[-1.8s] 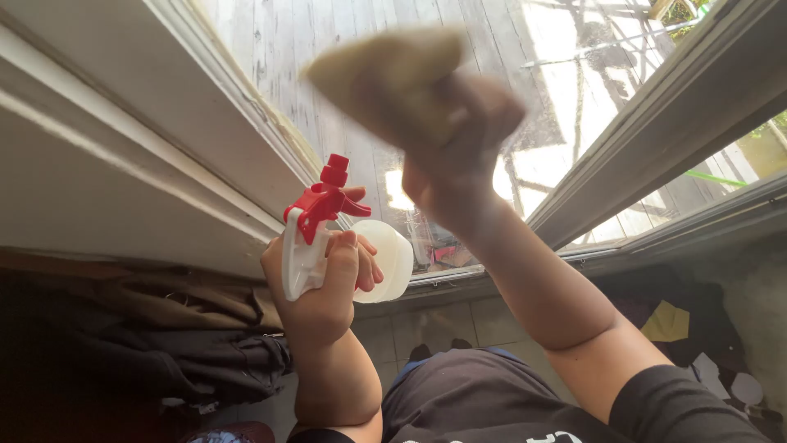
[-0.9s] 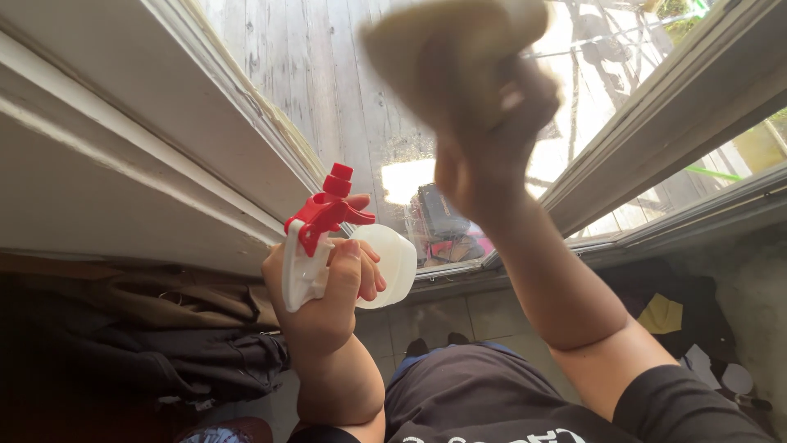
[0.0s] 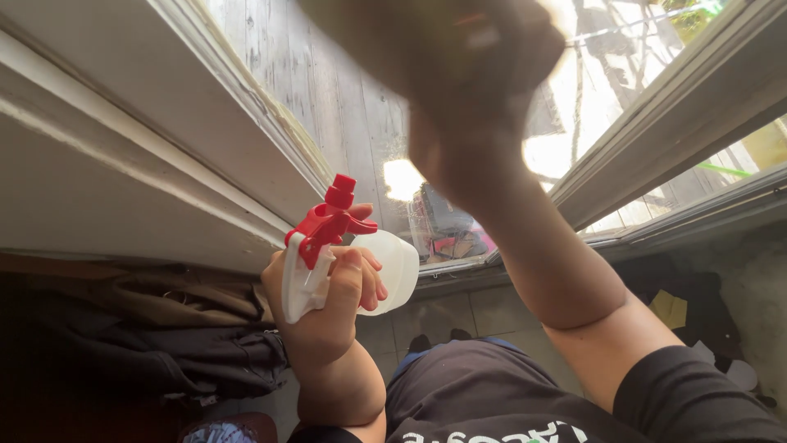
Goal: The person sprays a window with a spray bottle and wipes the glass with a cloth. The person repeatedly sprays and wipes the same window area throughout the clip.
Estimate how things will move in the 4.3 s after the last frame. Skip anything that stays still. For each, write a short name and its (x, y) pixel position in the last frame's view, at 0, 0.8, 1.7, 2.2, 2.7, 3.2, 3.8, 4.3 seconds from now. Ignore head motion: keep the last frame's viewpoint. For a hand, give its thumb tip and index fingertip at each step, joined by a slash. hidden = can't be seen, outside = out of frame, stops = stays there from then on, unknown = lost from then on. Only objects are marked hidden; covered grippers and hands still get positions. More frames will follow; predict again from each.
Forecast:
white spray bottle with red nozzle: (341, 250) (326, 252) (346, 242) (360, 211) (368, 209) (371, 209) (360, 236) (348, 235)
pale yellow cloth: (406, 39) (536, 41) (543, 59) (456, 181) (584, 91) (493, 165) (457, 115) (545, 138)
left hand: (347, 259)/(361, 255) (335, 264)/(345, 234) (356, 257)/(359, 214) (366, 221)/(376, 180) (376, 217)/(384, 180) (379, 219)/(394, 189) (364, 241)/(378, 233) (357, 251)/(367, 222)
right hand: (420, 76)/(392, 28) (505, 60)/(529, 25) (517, 99)/(531, 60) (441, 198)/(428, 189) (573, 118)/(627, 93) (496, 180)/(466, 171) (459, 151)/(426, 140) (534, 148)/(551, 142)

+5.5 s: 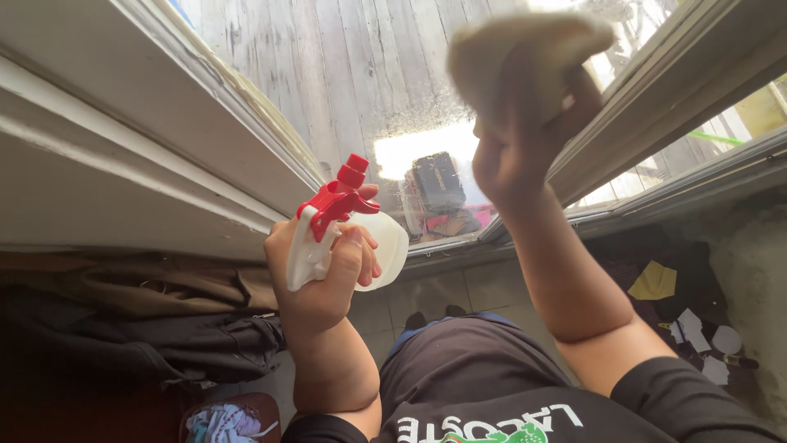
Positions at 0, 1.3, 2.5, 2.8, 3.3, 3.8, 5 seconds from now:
white spray bottle with red nozzle: (343, 226) (335, 225) (355, 219) (359, 222) (355, 223) (357, 225) (361, 228)
pale yellow cloth: (519, 59) (432, 133) (483, 106) (527, 49) (430, 175) (548, 63) (509, 99)
left hand: (353, 242)/(360, 202) (345, 239)/(359, 199) (364, 234)/(377, 193) (366, 237)/(380, 199) (364, 238)/(379, 198) (367, 242)/(381, 206) (373, 234)/(395, 211)
right hand: (509, 102)/(559, 71) (458, 153)/(408, 149) (499, 126)/(483, 105) (516, 96)/(523, 56) (437, 170)/(409, 180) (549, 96)/(540, 47) (498, 135)/(544, 101)

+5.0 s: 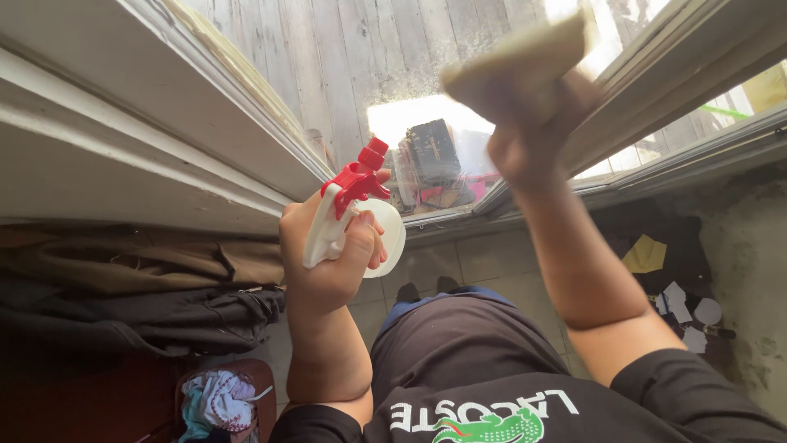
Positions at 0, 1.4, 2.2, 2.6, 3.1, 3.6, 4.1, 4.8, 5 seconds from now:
white spray bottle with red nozzle: (353, 209) (346, 211) (357, 217) (350, 220) (345, 220) (343, 223) (345, 218) stops
pale yellow cloth: (519, 68) (421, 164) (567, 27) (421, 153) (413, 171) (462, 63) (412, 183) (459, 130) (422, 180)
left hand: (367, 216)/(391, 191) (355, 228)/(370, 186) (360, 231)/(386, 199) (357, 225)/(383, 218) (357, 225)/(378, 219) (352, 235)/(371, 194) (358, 223)/(379, 200) (361, 223)/(380, 190) (361, 221)/(383, 192)
right hand: (504, 108)/(557, 70) (430, 160)/(400, 167) (567, 44)/(567, 15) (430, 161)/(397, 159) (405, 167)/(399, 162) (461, 97)/(434, 77) (402, 191)/(397, 191) (442, 134)/(434, 140) (407, 187)/(397, 188)

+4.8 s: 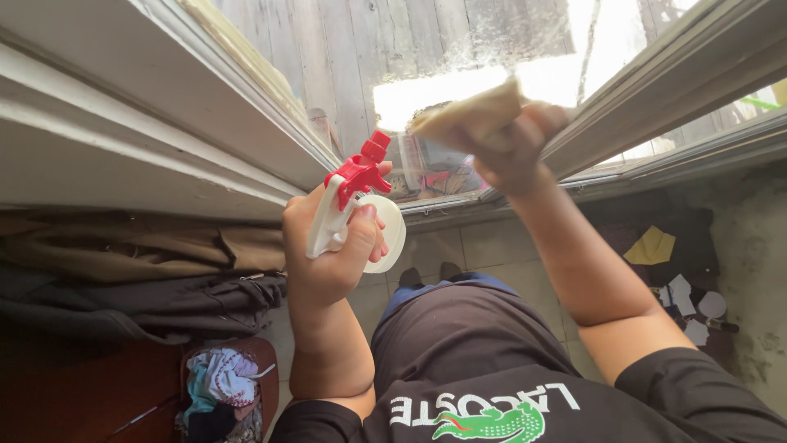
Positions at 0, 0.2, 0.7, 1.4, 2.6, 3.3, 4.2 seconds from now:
white spray bottle with red nozzle: (355, 204) (354, 206) (350, 207) (345, 209) (363, 223) stops
pale yellow cloth: (470, 118) (429, 169) (461, 144) (431, 177) (418, 145) (463, 79) (404, 135)
left hand: (367, 214)/(388, 180) (367, 211)/(390, 182) (360, 221)/(373, 179) (355, 224)/(368, 183) (370, 224)/(388, 199) (372, 223)/(388, 215) (370, 223)/(384, 192)
right hand: (452, 122)/(444, 128) (413, 176)/(403, 177) (443, 142)/(434, 137) (422, 183)/(417, 185) (424, 170)/(400, 156) (463, 98)/(442, 78) (400, 153)/(385, 146)

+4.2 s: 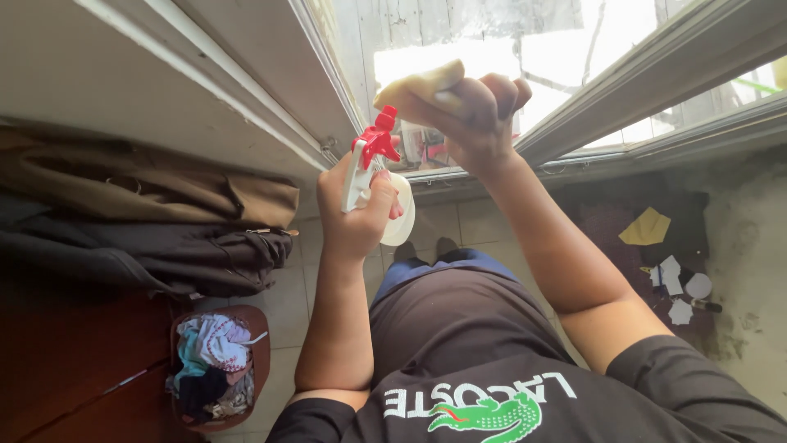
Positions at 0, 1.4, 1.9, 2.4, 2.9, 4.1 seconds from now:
white spray bottle with red nozzle: (378, 176) (388, 194) (390, 202) (383, 196) (372, 188) (369, 165)
pale yellow cloth: (421, 91) (445, 75) (405, 113) (420, 72) (399, 121) (409, 125)
left hand: (381, 183)/(399, 149) (391, 198)/(399, 165) (394, 206)/(401, 176) (385, 201)/(391, 164) (377, 191)/(388, 163) (377, 166)/(388, 141)
right hand: (415, 111)/(400, 101) (466, 88)/(443, 74) (419, 122)/(391, 119) (411, 97)/(398, 91) (401, 126)/(388, 130) (402, 132)/(398, 138)

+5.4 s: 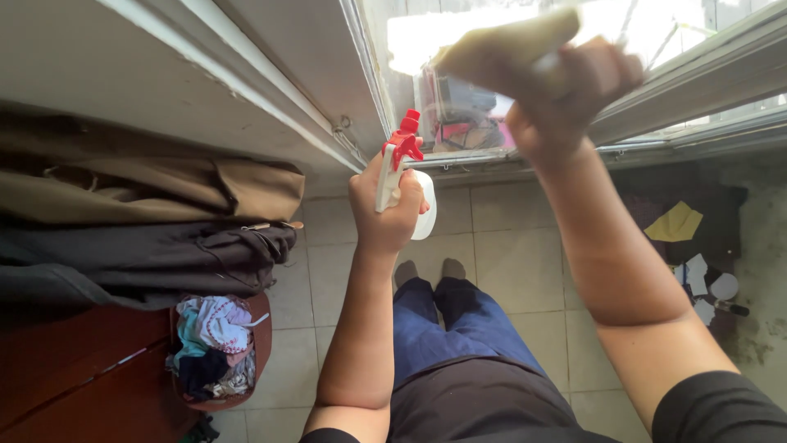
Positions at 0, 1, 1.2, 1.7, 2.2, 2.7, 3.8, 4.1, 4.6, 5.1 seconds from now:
white spray bottle with red nozzle: (403, 174) (402, 175) (405, 172) (404, 173) (406, 174) (418, 164) (415, 140) (415, 139) (414, 139) (413, 146)
pale yellow cloth: (504, 52) (466, 57) (464, 52) (423, 118) (491, 61) (457, 102) (478, 116) (505, 99) (510, 86) (467, 108)
left hand: (408, 183)/(418, 144) (407, 185)/(419, 150) (408, 185)/(418, 147) (408, 185)/(420, 151) (410, 186)/(422, 150) (423, 172)/(437, 142) (420, 152)/(433, 125) (419, 154)/(434, 123) (420, 153)/(437, 125) (418, 160)/(433, 128)
right hand: (530, 83)/(506, 49) (413, 61)/(448, 45) (433, 54)/(442, 42) (424, 130)/(420, 121) (485, 72)/(487, 61) (442, 98)/(437, 99) (470, 113)/(469, 111) (469, 101)/(487, 92) (503, 99)/(493, 88) (466, 114)/(454, 110)

